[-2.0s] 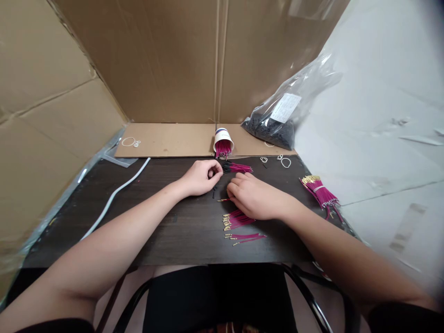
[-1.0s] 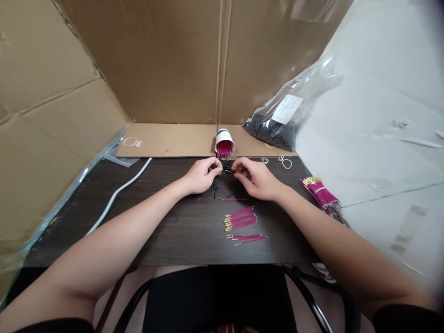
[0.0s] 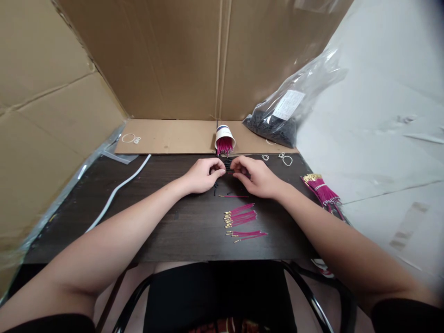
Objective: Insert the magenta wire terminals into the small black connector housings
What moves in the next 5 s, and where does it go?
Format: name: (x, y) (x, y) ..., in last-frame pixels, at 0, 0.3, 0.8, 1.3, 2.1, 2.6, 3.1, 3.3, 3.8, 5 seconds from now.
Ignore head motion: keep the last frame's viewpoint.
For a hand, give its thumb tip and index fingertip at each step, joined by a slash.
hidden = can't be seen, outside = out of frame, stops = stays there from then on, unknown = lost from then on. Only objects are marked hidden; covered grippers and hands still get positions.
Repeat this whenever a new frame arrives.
magenta wire with gold terminal: (234, 196) (234, 196) (234, 196) (234, 196) (234, 196) (231, 196) (239, 192) (241, 190) (238, 170) (233, 175)
left hand: (225, 172)/(224, 173) (225, 171)/(224, 173) (226, 171)/(224, 173) (223, 170)/(223, 170) (217, 183)/(221, 180) (228, 192)/(226, 185) (231, 187)/(225, 184) (234, 198)/(225, 185) (227, 180)/(224, 180) (225, 177)/(224, 177)
right hand: (236, 175)/(233, 171) (235, 175)/(233, 172) (235, 176)/(236, 176) (239, 174)/(238, 175) (238, 177)/(242, 176) (237, 197)/(237, 201) (245, 190)/(246, 194) (241, 191)/(237, 190) (245, 172)/(242, 174) (241, 177)/(239, 178)

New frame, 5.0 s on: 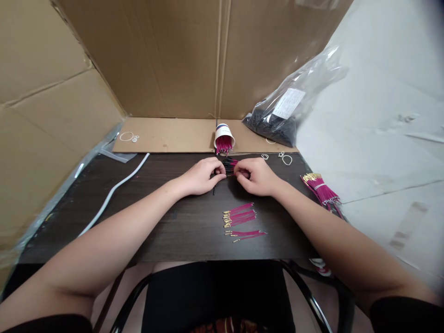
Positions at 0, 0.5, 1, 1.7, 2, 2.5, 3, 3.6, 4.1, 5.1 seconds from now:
left hand: (224, 176)/(223, 176) (226, 173)/(223, 174) (227, 174)/(225, 175) (228, 174)/(227, 175) (227, 173)/(225, 173) (228, 174)/(226, 173) (225, 174)/(223, 166) (225, 176)/(223, 169) (224, 173)/(224, 165) (227, 169)/(228, 169)
right hand: (240, 176)/(238, 178) (240, 172)/(237, 175) (237, 172)/(236, 176) (238, 172)/(237, 175) (239, 169)/(238, 173) (237, 171)/(236, 174) (240, 168)/(237, 169) (239, 170)/(238, 168) (238, 168)/(238, 170) (235, 168)/(233, 169)

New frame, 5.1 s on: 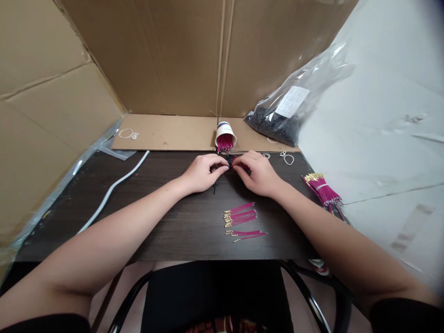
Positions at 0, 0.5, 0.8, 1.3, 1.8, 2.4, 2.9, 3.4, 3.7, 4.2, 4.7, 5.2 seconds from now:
magenta wire with gold terminal: (232, 166) (234, 166) (238, 166) (236, 170) (236, 169) (233, 166) (235, 165) (234, 166) (233, 166) (235, 160) (233, 156) (234, 154)
left hand: (228, 168)/(229, 168) (227, 168)/(226, 170) (226, 171)/(226, 173) (230, 179)/(234, 177) (230, 179)/(233, 178) (227, 166)/(228, 170) (227, 166)/(228, 170) (229, 169)/(228, 170) (229, 168)/(229, 171) (228, 171)/(224, 165) (215, 173)/(221, 162) (215, 174)/(223, 167)
right hand: (236, 167)/(235, 168) (240, 167)/(239, 168) (244, 161)/(244, 164) (241, 164)/(240, 166) (239, 163)/(240, 166) (240, 164)/(239, 166) (241, 164)/(241, 167) (238, 165)/(238, 168) (237, 166)/(237, 169) (240, 162)/(241, 165) stops

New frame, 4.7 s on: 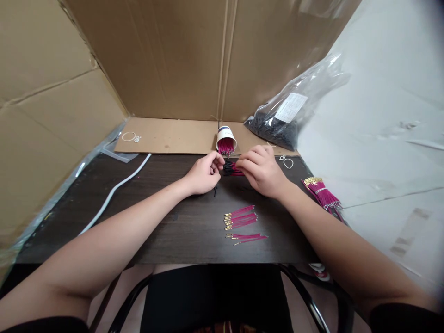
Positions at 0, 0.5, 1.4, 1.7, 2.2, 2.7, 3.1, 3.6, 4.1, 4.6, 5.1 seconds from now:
magenta wire with gold terminal: (234, 160) (235, 159) (236, 170) (232, 176) (229, 182) (231, 173) stops
left hand: (216, 177)/(223, 166) (216, 177)/(224, 171) (220, 193)/(218, 194) (222, 181)/(219, 181) (223, 177)/(224, 173) (223, 176)/(225, 174) (224, 177)/(225, 175) (226, 176)/(226, 175) stops
right hand: (242, 166)/(238, 168) (242, 165)/(238, 167) (240, 168)/(240, 173) (237, 174)/(235, 178) (235, 179)/(234, 183) (236, 172)/(236, 174) stops

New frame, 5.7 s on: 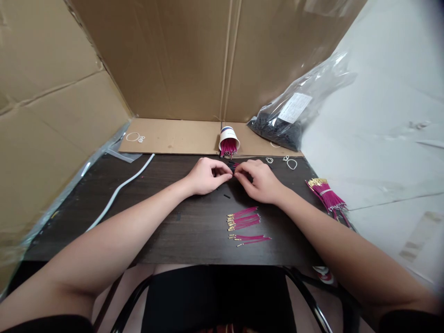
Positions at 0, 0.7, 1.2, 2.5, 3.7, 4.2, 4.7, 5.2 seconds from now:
magenta wire with gold terminal: hidden hidden hidden hidden hidden (233, 206) (232, 206) (236, 177)
left hand: (232, 177)/(232, 176) (230, 174)/(229, 173) (230, 174)/(229, 173) (222, 174)/(224, 173) (230, 194)/(228, 194) (231, 179)/(228, 179) (231, 179)/(234, 177) (232, 178)/(232, 176)
right hand: (237, 175)/(237, 177) (238, 173)/(237, 175) (238, 173)/(238, 175) (241, 169)/(241, 170) (244, 217)/(244, 215) (243, 206)/(244, 209) (237, 206)/(241, 208) (240, 179)/(237, 180)

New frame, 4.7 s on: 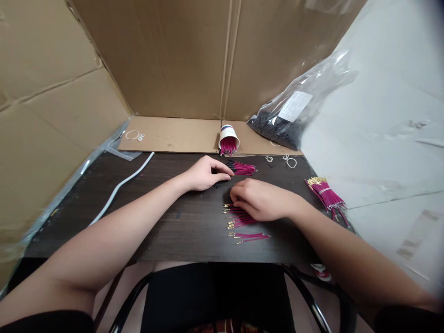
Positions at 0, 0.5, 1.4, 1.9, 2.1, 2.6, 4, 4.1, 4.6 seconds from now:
magenta wire with gold terminal: (231, 204) (235, 175) (236, 174) (235, 174) (235, 174) (235, 174) (239, 170) (239, 171) hidden
left hand: (230, 178)/(234, 175) (231, 176)/(232, 175) (232, 177)/(232, 175) (232, 178)/(233, 176) (232, 178)/(233, 176) (233, 178)/(233, 176) (219, 185)/(220, 183) (220, 185)/(220, 183) (223, 183)/(221, 182)
right hand: (237, 204)/(241, 206) (240, 178)/(236, 178) (241, 173)/(238, 177) (238, 173)/(236, 177) (238, 173)/(236, 177) (239, 176)/(238, 176) (241, 165)/(241, 166) (241, 165)/(241, 166) (241, 197)/(245, 197)

